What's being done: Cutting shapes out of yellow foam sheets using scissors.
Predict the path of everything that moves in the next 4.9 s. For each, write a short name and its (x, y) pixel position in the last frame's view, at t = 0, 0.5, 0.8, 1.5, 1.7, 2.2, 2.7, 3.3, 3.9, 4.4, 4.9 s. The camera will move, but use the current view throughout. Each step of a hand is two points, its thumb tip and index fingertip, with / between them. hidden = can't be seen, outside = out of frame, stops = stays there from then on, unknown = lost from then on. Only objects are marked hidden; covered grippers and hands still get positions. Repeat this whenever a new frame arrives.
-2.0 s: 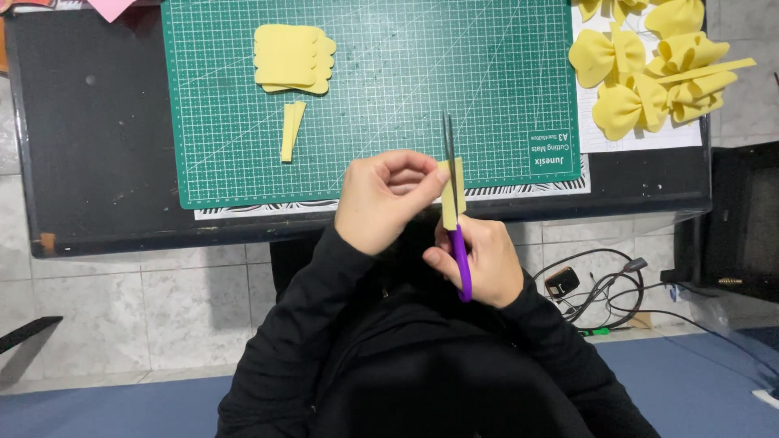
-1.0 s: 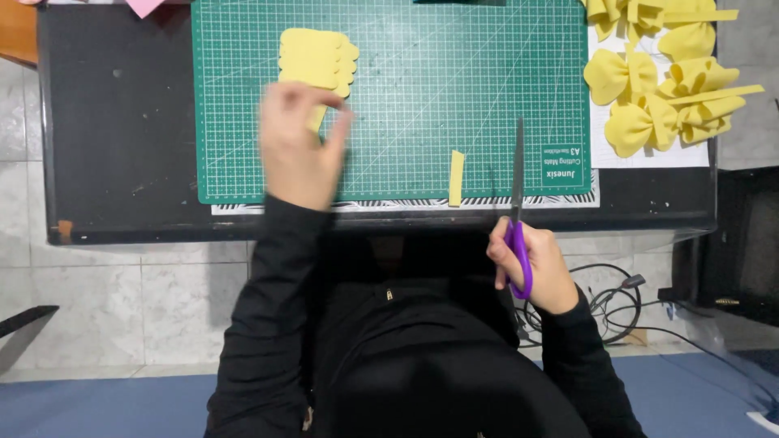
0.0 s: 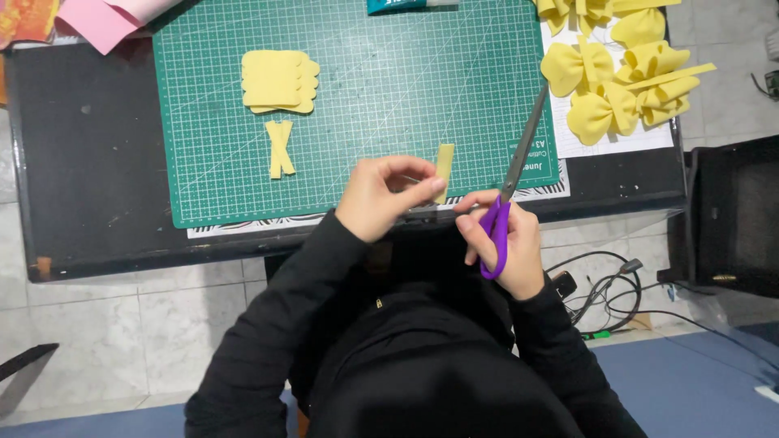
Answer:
purple-handled scissors: (504, 198) (499, 195) (501, 203) (457, 249) stops
narrow yellow foam strip: (443, 173) (448, 184) (441, 179) (442, 174) (442, 175) (442, 178) (444, 184) (444, 189) (449, 201) (448, 202) (453, 214)
left hand: (441, 187)/(437, 178) (443, 201)/(440, 191) (436, 205)/(433, 200) (440, 201)/(438, 198) (440, 202)/(439, 199) (441, 203)/(441, 201) (441, 205)/(439, 202) (443, 208)/(441, 206) (445, 205)/(443, 204) stops
right hand: (460, 219)/(463, 210) (455, 213)/(458, 210) (452, 221)/(459, 223) (425, 301)/(441, 273) (426, 300)/(444, 272) (426, 294)/(451, 282) (425, 298)/(446, 279) (425, 294)/(453, 284) (423, 296)/(447, 274) (425, 292)/(454, 283) (426, 293)/(448, 271)

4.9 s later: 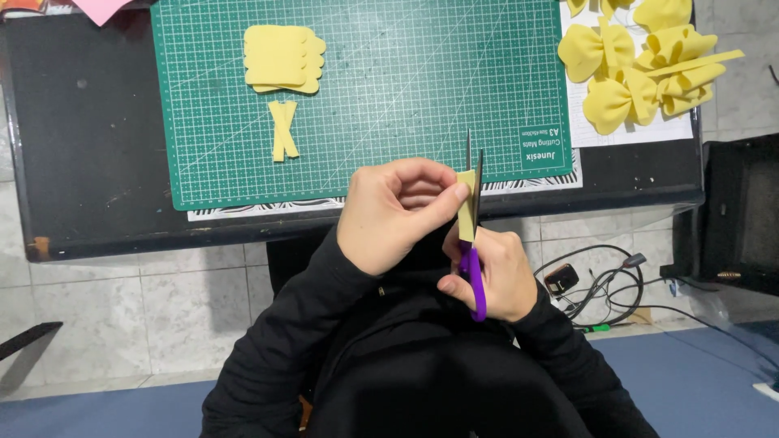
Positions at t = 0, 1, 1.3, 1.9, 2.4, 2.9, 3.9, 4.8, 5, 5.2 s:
purple-handled scissors: (472, 241) (456, 246) (446, 258) (494, 213) (488, 208) (447, 252) (440, 249) (522, 253) (525, 246) (511, 218)
narrow yellow foam strip: (466, 204) (447, 228) (419, 228) (425, 213) (408, 216) (411, 215) (406, 214) hidden hidden hidden
left hand: (462, 195)/(458, 189) (446, 215)/(442, 208) (418, 217)/(414, 212) (410, 203)/(412, 197) (436, 216)/(432, 211) (437, 217)/(435, 208) (431, 210)/(426, 203) (467, 102)/(482, 69) (443, 215)/(466, 179) (385, 242)/(384, 237)
right hand: (434, 285)/(455, 263) (421, 280)/(451, 281) (426, 309)/(449, 299) (448, 232)/(451, 234) (443, 241)/(455, 234) (420, 316)/(434, 273) (413, 283)/(440, 285) (486, 293)/(498, 284) (488, 285)/(501, 274) (476, 258)/(497, 243)

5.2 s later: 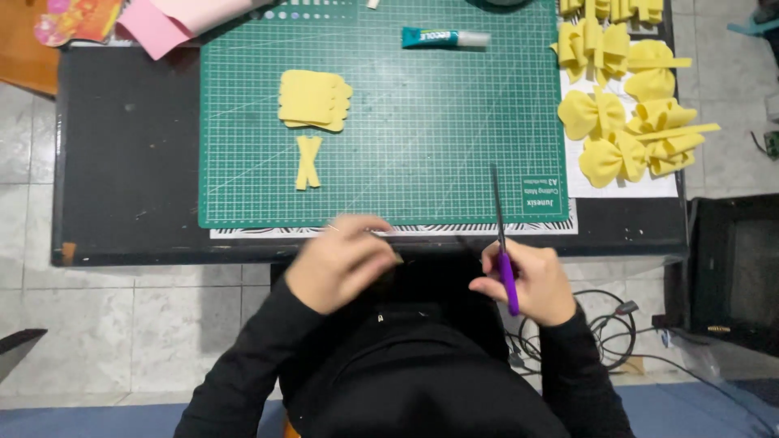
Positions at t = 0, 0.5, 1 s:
purple-handled scissors: (503, 247) (514, 149) (527, 159)
left hand: (385, 263)/(384, 259) (325, 177)/(297, 154) (310, 179)/(310, 170)
right hand: (469, 283)/(490, 271) (521, 188)/(528, 141) (424, 156)/(424, 131)

